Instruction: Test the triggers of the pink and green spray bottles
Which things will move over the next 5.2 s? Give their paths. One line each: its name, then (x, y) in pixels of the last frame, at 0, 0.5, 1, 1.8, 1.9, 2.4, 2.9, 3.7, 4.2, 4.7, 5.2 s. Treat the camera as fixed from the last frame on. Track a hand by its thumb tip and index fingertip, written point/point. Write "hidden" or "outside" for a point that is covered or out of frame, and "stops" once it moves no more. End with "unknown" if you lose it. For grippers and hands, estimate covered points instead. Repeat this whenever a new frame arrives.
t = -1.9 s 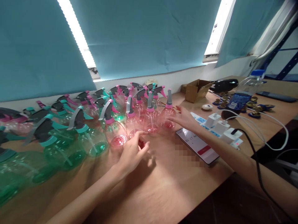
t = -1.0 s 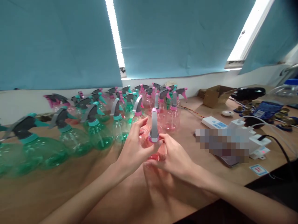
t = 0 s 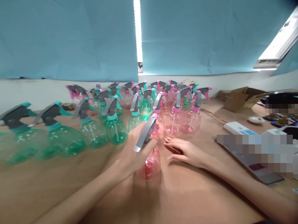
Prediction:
pink spray bottle: (149, 154) (150, 154) (151, 154) (152, 154) (152, 154) (152, 154) (152, 154) (155, 152) stops
left hand: (151, 139)/(153, 139) (153, 140)/(152, 140) (157, 137)/(155, 138) (158, 140)/(157, 129) (158, 139)/(157, 129) (158, 138)/(156, 129) (156, 140)/(157, 131) (162, 137)/(159, 122) (167, 143)/(166, 124) (166, 140)/(164, 128) (165, 140)/(166, 130)

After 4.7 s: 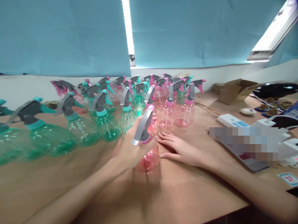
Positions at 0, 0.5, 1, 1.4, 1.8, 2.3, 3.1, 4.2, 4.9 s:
left hand: (156, 135)/(154, 122) (155, 135)/(156, 124) (156, 135)/(154, 121) (155, 136)/(154, 124) (153, 137)/(152, 130) (152, 142)/(154, 137) (155, 141)/(157, 128) (155, 140)/(158, 126) (155, 141)/(154, 141)

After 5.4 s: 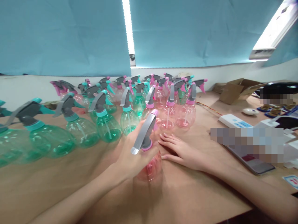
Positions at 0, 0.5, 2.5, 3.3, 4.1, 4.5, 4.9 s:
pink spray bottle: (148, 154) (148, 153) (147, 155) (151, 153) (207, 136) (218, 125) (207, 109)
left hand: (154, 143)/(157, 139) (155, 140)/(156, 130) (154, 143)/(154, 137) (157, 140)/(158, 122) (220, 131)/(205, 111) (210, 139)/(199, 118) (193, 149)/(194, 137)
right hand: (162, 160)/(157, 142) (162, 159)/(156, 142) (162, 159)/(156, 142) (164, 166)/(157, 141) (195, 156)/(196, 132) (211, 136)/(213, 119) (202, 115)/(206, 103)

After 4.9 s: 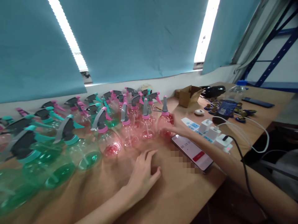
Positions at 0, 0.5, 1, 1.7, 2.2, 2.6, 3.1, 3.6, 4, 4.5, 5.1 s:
green spray bottle: hidden hidden hidden outside outside hidden hidden hidden hidden outside (71, 221)
left hand: (156, 168)/(157, 153) (157, 169)/(158, 154) (151, 169)/(154, 157) outside unknown
right hand: (162, 129)/(164, 115) (160, 128)/(162, 114) (159, 167)/(155, 153) outside outside outside outside unknown

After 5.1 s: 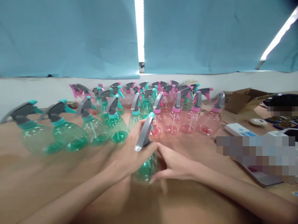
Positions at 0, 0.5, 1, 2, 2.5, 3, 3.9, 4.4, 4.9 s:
green spray bottle: (146, 157) (141, 154) (142, 153) stops
left hand: (151, 142)/(154, 129) (149, 144)/(149, 135) (150, 141)/(143, 141) (153, 138)/(154, 131) unknown
right hand: (151, 184)/(145, 145) (160, 163)/(154, 146) (159, 166)/(154, 146) stops

